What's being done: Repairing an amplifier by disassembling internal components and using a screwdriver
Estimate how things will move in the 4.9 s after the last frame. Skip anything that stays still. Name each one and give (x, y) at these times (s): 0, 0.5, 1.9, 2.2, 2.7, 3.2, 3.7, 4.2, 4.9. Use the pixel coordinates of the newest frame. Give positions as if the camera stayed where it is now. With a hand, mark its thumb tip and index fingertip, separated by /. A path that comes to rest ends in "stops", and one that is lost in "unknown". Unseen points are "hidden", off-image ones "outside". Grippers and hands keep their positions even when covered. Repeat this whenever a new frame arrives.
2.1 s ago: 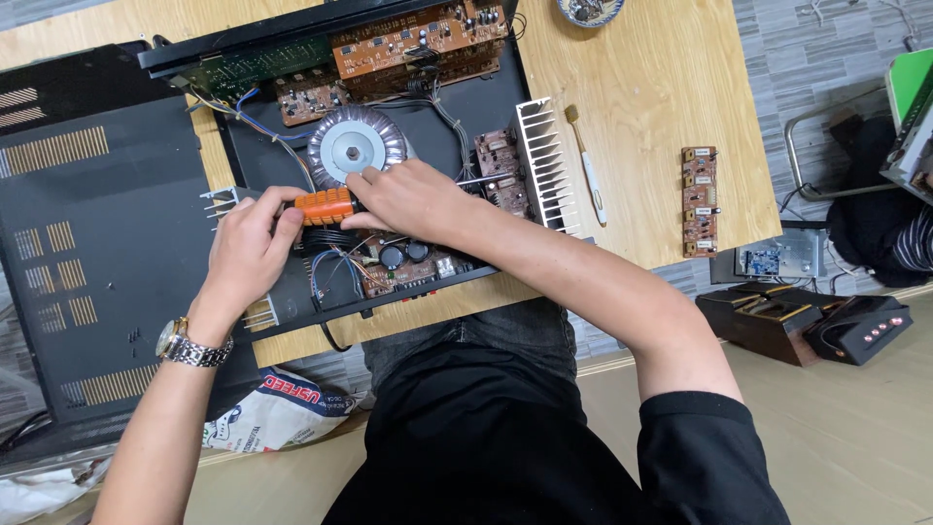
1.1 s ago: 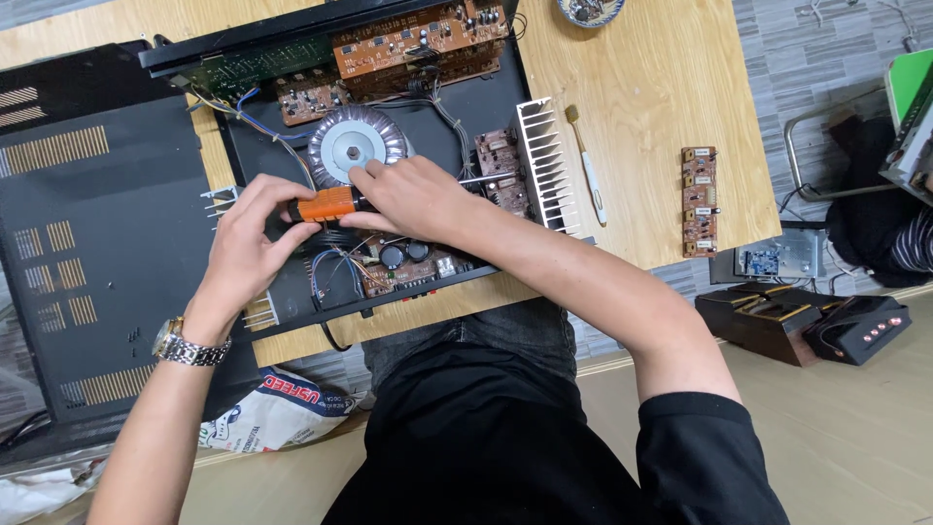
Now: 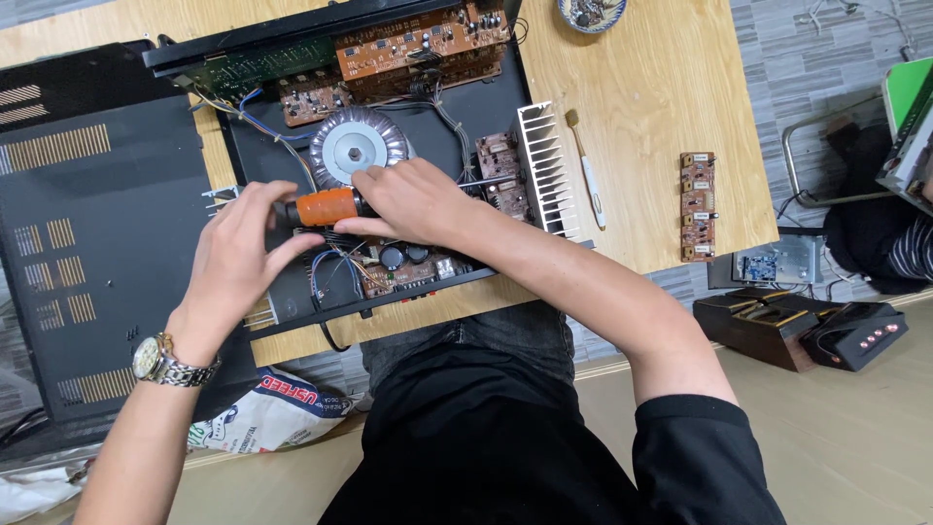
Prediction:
orange-handled screwdriver: (337, 206) (339, 207) (343, 213) (345, 211) (345, 210) (348, 215) (349, 225) stops
left hand: (312, 236)/(294, 192) (316, 225)/(313, 195) (334, 235)/(324, 193) (327, 228)/(332, 204) (351, 230)/(334, 187) (354, 237)/(334, 190) (339, 250)/(328, 202) (337, 245)/(325, 214) (333, 260)/(322, 223)
right hand: (337, 227)/(370, 194) (339, 229)/(374, 198) (338, 237)/(374, 202) (337, 235)/(373, 202) (336, 228)/(373, 203) (337, 233)/(369, 207) (340, 242)/(357, 217) (344, 256)/(346, 218) (369, 239)/(352, 214)

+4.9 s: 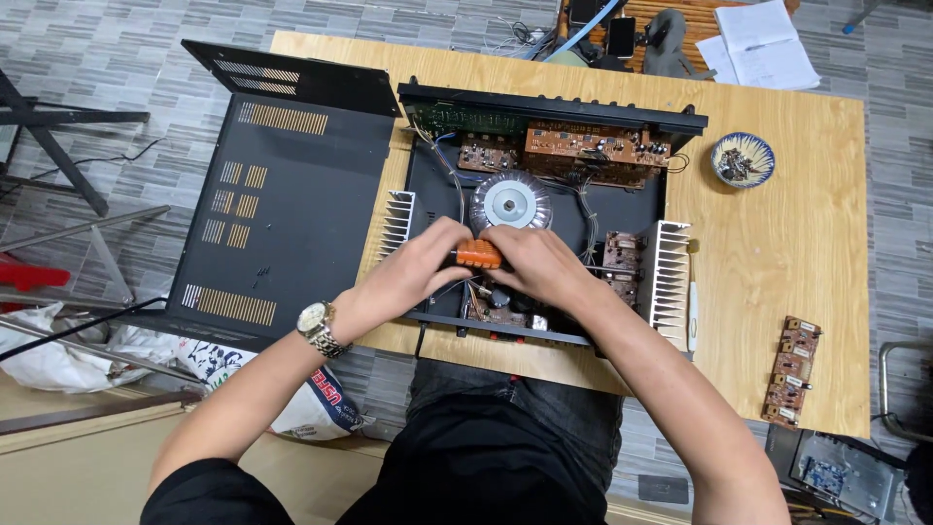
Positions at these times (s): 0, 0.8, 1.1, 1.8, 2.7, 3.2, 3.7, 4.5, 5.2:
left hand: (471, 273)/(477, 241) (470, 270)/(473, 244) (467, 266)/(468, 241) (474, 262)/(477, 236) (478, 249)/(489, 234) (484, 257)/(492, 224) (487, 254)/(491, 228) stops
right hand: (492, 271)/(489, 246) (498, 275)/(497, 246) (501, 271)/(492, 236) (502, 265)/(497, 236) (503, 260)/(504, 231) stops

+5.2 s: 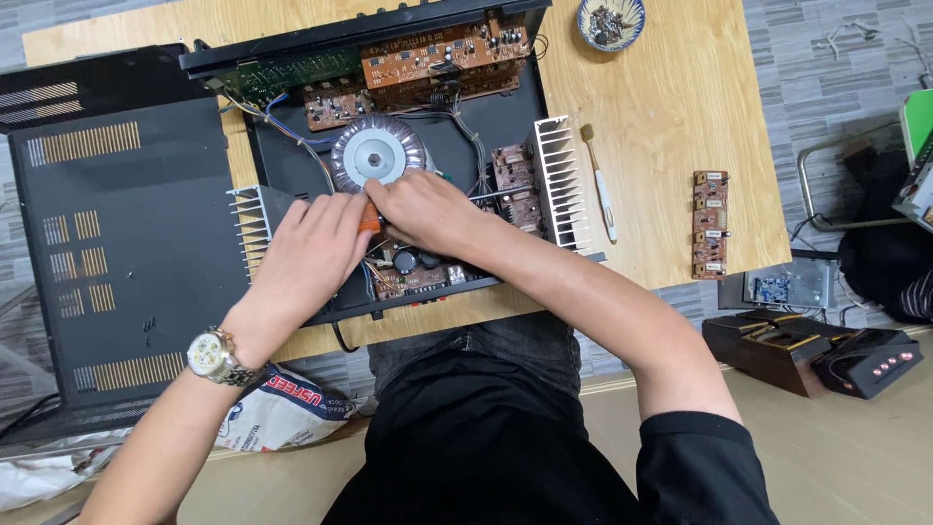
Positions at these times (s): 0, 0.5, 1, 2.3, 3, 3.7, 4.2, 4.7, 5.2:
left hand: (369, 230)/(363, 199) (366, 238)/(354, 201) (361, 234)/(355, 207) (368, 235)/(353, 194) (364, 230)/(360, 205) (357, 222)/(354, 194) stops

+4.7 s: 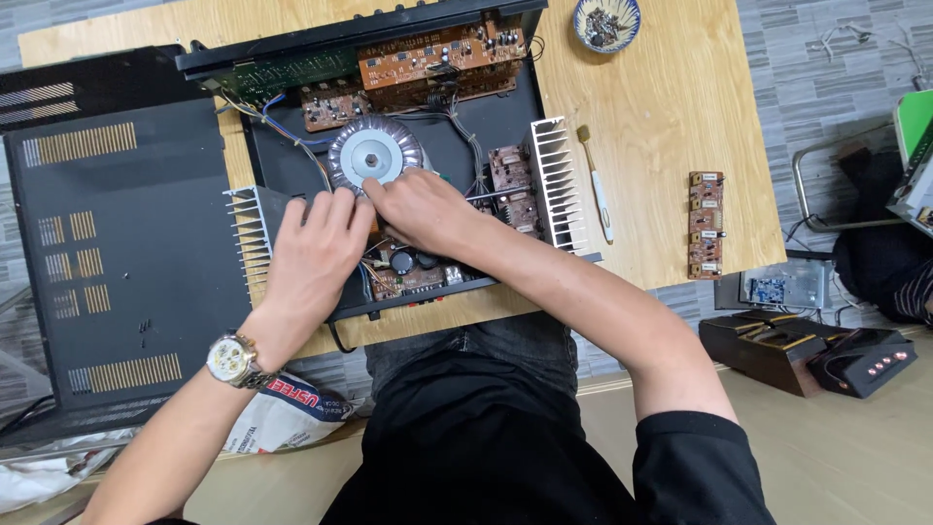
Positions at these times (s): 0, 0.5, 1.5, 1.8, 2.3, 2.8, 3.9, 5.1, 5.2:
orange-handled screwdriver: (373, 225) (375, 225) (371, 221) (373, 224) (374, 224) (367, 217) (353, 208) (356, 195) (356, 195)
left hand: (348, 220)/(355, 206) (352, 220)/(353, 209) (362, 234)/(356, 201) (356, 228)/(357, 206) (352, 228)/(357, 209) (364, 232)/(350, 196) (353, 226)/(336, 191) (357, 216)/(339, 178) (357, 217)/(340, 179)
right hand: (394, 221)/(385, 198) (394, 224)/(383, 196) (394, 224)/(385, 198) (394, 224)/(386, 200) (394, 225)/(382, 196) (392, 224)/(383, 196) (384, 214)/(375, 188) (388, 197)/(380, 175) (387, 197)/(379, 176)

